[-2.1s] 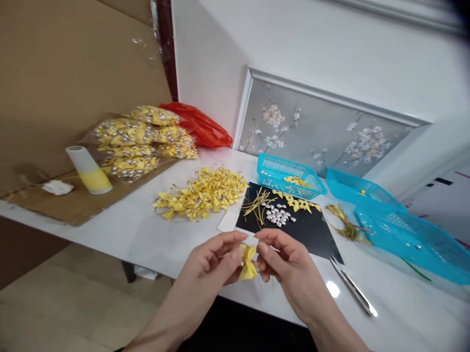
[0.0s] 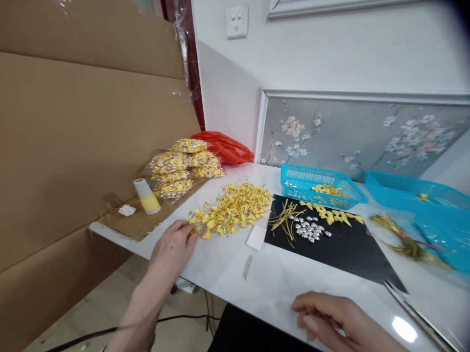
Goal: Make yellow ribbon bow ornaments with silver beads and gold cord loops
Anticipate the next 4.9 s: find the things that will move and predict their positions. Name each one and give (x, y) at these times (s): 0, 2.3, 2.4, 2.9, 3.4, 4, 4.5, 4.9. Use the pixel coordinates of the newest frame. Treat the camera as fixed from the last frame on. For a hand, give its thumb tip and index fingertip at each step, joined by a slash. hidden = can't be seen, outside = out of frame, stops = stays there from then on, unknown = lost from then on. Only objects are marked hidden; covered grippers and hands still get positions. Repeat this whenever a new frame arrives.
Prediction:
yellow bow ornament with gold loop: (198, 228) (210, 214) stops
needle with yellow thread: (325, 295) (325, 295) (328, 303) (365, 266) (361, 270) (369, 286) (398, 295) (366, 312)
left hand: (195, 230)/(197, 230) outside (319, 328)/outside (309, 286)/(307, 289) (314, 272)/(316, 286) (350, 287)/(343, 309) (323, 277)/(321, 290) (326, 297)/(337, 318)

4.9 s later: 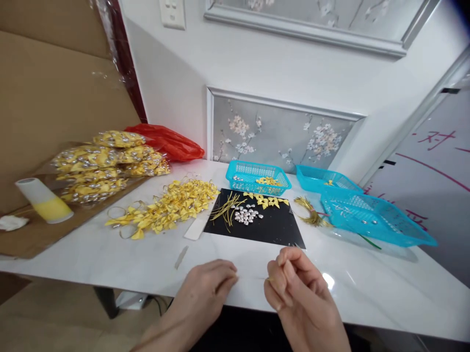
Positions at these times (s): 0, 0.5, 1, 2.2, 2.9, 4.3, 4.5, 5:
needle with yellow thread: (258, 278) (273, 269) (293, 252) hidden hidden hidden hidden (260, 279)
yellow ribbon bow: hidden hidden hidden (282, 199) (276, 213) (248, 270) (249, 273) (240, 260)
left hand: (237, 276)/(243, 290) (231, 267)/(213, 271) (220, 273)/(201, 278) (239, 251)/(234, 258) (243, 248)/(242, 254) (251, 266)/(253, 277) (247, 262)/(250, 253) (238, 259)/(234, 253)
right hand: (287, 261)/(279, 265) (293, 248)/(289, 249) (301, 242)/(292, 246) (283, 199)/(287, 195) (282, 205)/(281, 208) (254, 264)/(255, 282) (259, 261)/(258, 284) (273, 263)/(265, 250)

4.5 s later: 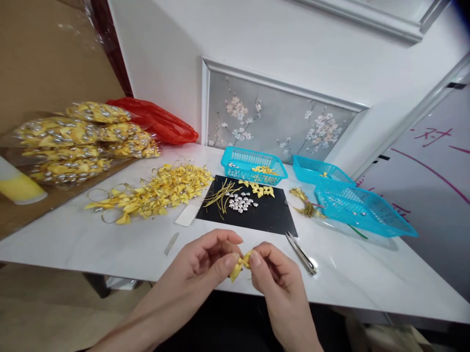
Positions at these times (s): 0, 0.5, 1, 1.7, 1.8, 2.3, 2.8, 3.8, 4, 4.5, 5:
needle with yellow thread: hidden (253, 269) (241, 245) (236, 246) (237, 248) hidden hidden hidden hidden hidden (261, 272)
yellow ribbon bow: (242, 263) (233, 250) (232, 240) (232, 240) (234, 241) (235, 255) (231, 263) (233, 264) (229, 256) (222, 243) (232, 241)
left hand: (240, 252)/(243, 243) (230, 249)/(226, 243) (227, 251)/(226, 236) (225, 250)/(225, 239) (228, 250)/(226, 239) (233, 247)/(234, 249) (231, 259)/(231, 255) (231, 262)/(235, 261) (230, 259)/(235, 255) (224, 246)/(223, 235) (229, 239)/(234, 244)
right hand: (253, 252)/(250, 273) (267, 254)/(259, 240) (256, 249)/(239, 250) (248, 255)/(234, 252) (248, 257)/(234, 253) (249, 256)/(239, 260) (243, 260)/(233, 265) (247, 260)/(240, 255) (251, 261)/(238, 252) (238, 286)/(221, 306) (284, 281)/(282, 291)

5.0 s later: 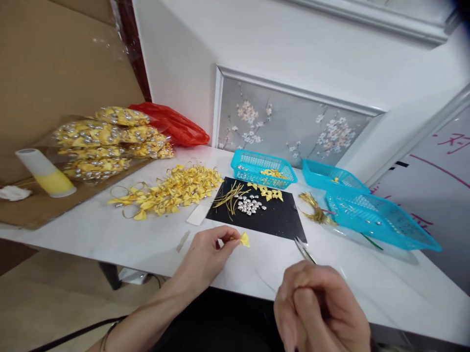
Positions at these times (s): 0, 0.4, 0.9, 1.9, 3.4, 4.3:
needle with yellow thread: (273, 271) (270, 246) (267, 243) (263, 236) (266, 248) (260, 257)
yellow ribbon bow: (243, 240) (252, 238) (253, 238) (253, 238) (253, 238) (240, 266)
silver bead: hidden hidden hidden (259, 233) (238, 244) (228, 274)
left hand: (240, 238)/(244, 243) (243, 232)/(248, 236) (277, 209)/(276, 201) (265, 238)/(259, 230) (238, 244)/(238, 245) (234, 253)/(242, 256)
right hand: (296, 281)/(295, 290) (283, 239)/(278, 244) (283, 241)/(276, 248) (270, 238)/(263, 243) (307, 241)/(303, 242) (285, 238)/(278, 240)

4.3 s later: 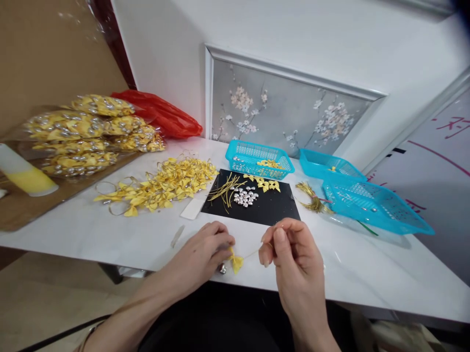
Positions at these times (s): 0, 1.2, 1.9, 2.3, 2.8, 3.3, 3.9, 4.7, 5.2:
needle with yellow thread: (254, 251) (274, 258) (241, 260) (241, 257) (237, 262) (237, 267) (234, 272) (236, 276) (240, 277)
yellow ribbon bow: (235, 260) (241, 250) (238, 249) (237, 248) (238, 250) (242, 256) (242, 258) (240, 264) (240, 264)
silver bead: (222, 269) (240, 259) (241, 276) (242, 269) (235, 276) (234, 280) (228, 287) (232, 286) (241, 288)
left hand: (229, 248)/(237, 249) (237, 250)/(242, 245) (236, 253)/(234, 254) (235, 251)/(234, 253) (230, 246)/(239, 248) (226, 253)/(236, 261) (227, 258)/(239, 265) (222, 262)/(235, 272) (222, 263)/(233, 272)
right hand: (280, 230)/(273, 233) (325, 251)/(336, 259) (269, 260)/(250, 253) (268, 261)/(248, 252) (264, 263)/(248, 257) (259, 265)/(245, 266) (254, 266)/(242, 270) (257, 268)/(241, 270) (259, 266)/(242, 273)

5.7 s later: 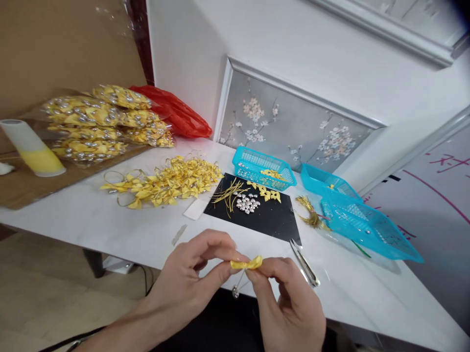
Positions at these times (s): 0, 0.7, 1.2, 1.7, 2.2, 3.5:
needle with yellow thread: (241, 279) (248, 243) (250, 241) (235, 248) (231, 257) (253, 232)
yellow ribbon bow: (246, 264) (245, 248) (237, 235) (232, 227) (227, 225) (245, 262)
silver bead: (235, 292) (239, 267) (229, 264) (229, 261) (225, 277) hidden
left hand: (233, 259)/(234, 252) (241, 243)/(236, 222) (238, 232)/(227, 214) (234, 227)/(222, 211) (230, 223)/(218, 212) (246, 258)/(244, 236)
right hand: (256, 266)/(252, 273) (257, 235)/(247, 241) (262, 242)/(252, 238) (236, 261)/(235, 271) (229, 291)/(229, 288) (255, 217)/(257, 228)

